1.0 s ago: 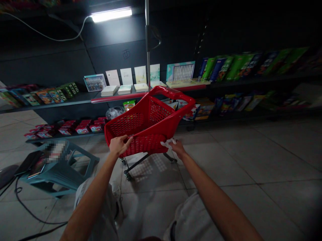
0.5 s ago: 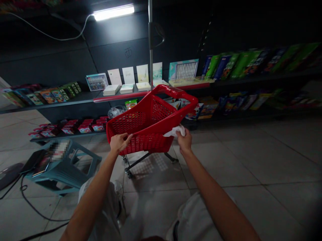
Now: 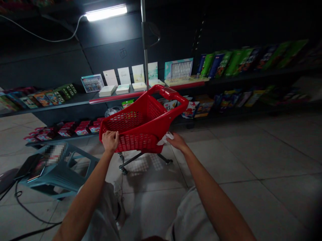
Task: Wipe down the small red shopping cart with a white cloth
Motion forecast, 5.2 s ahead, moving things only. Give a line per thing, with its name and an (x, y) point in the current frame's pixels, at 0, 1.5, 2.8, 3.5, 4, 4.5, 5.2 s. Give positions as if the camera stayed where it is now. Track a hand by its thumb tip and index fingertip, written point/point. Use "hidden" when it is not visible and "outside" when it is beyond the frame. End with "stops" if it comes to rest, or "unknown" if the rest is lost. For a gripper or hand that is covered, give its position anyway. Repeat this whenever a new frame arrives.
small red shopping cart: (143, 125) (142, 123) (139, 127) (139, 129) (131, 127) (128, 127) (124, 129)
white cloth: (166, 139) (152, 152) (178, 125) (170, 121) (149, 133) (145, 137) (153, 123)
left hand: (119, 132)/(119, 136) (135, 134)/(132, 130) (128, 134)/(128, 136) (134, 138)/(134, 131) (150, 147)/(138, 134) (140, 144)/(129, 133) (128, 148)/(115, 136)
right hand: (168, 138)/(168, 134) (149, 149)/(152, 150) (178, 124)/(179, 120) (166, 128)/(168, 117) (147, 143)/(145, 129) (146, 145)/(141, 132) (159, 128)/(155, 121)

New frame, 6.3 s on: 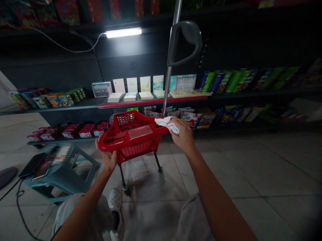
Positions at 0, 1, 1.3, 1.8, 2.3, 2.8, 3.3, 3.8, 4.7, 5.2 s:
small red shopping cart: (134, 135) (134, 133) (133, 133) (132, 134) (132, 131) (128, 132) (127, 133) (130, 135) stops
white cloth: (168, 124) (162, 130) (160, 131) (156, 134) (152, 114) (148, 95) (137, 121) (126, 127) (134, 134) (154, 136)
right hand: (173, 130)/(166, 125) (165, 134)/(161, 130) (164, 137)/(159, 131) (158, 140)/(153, 133) unknown

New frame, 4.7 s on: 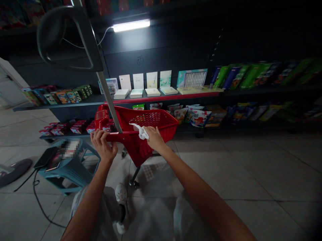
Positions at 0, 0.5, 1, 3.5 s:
small red shopping cart: (137, 133) (136, 132) (138, 132) (144, 127)
white cloth: (141, 131) (161, 134) (173, 132) (131, 144)
left hand: (114, 142)/(109, 133) (104, 140)/(99, 129) (115, 140)/(113, 136) (133, 143)/(132, 138)
right hand: (148, 137)/(142, 128) (170, 140)/(162, 130) (177, 137)/(177, 127) (133, 152)/(131, 146)

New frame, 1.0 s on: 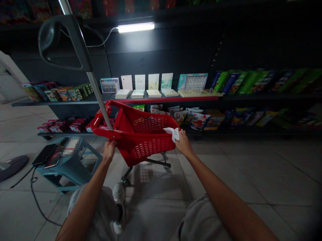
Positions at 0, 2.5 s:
small red shopping cart: (139, 133) (145, 127)
white cloth: (173, 133) (132, 144)
left hand: (116, 139)/(114, 135) (134, 143)/(133, 138)
right hand: (177, 138)/(177, 129) (133, 151)/(131, 146)

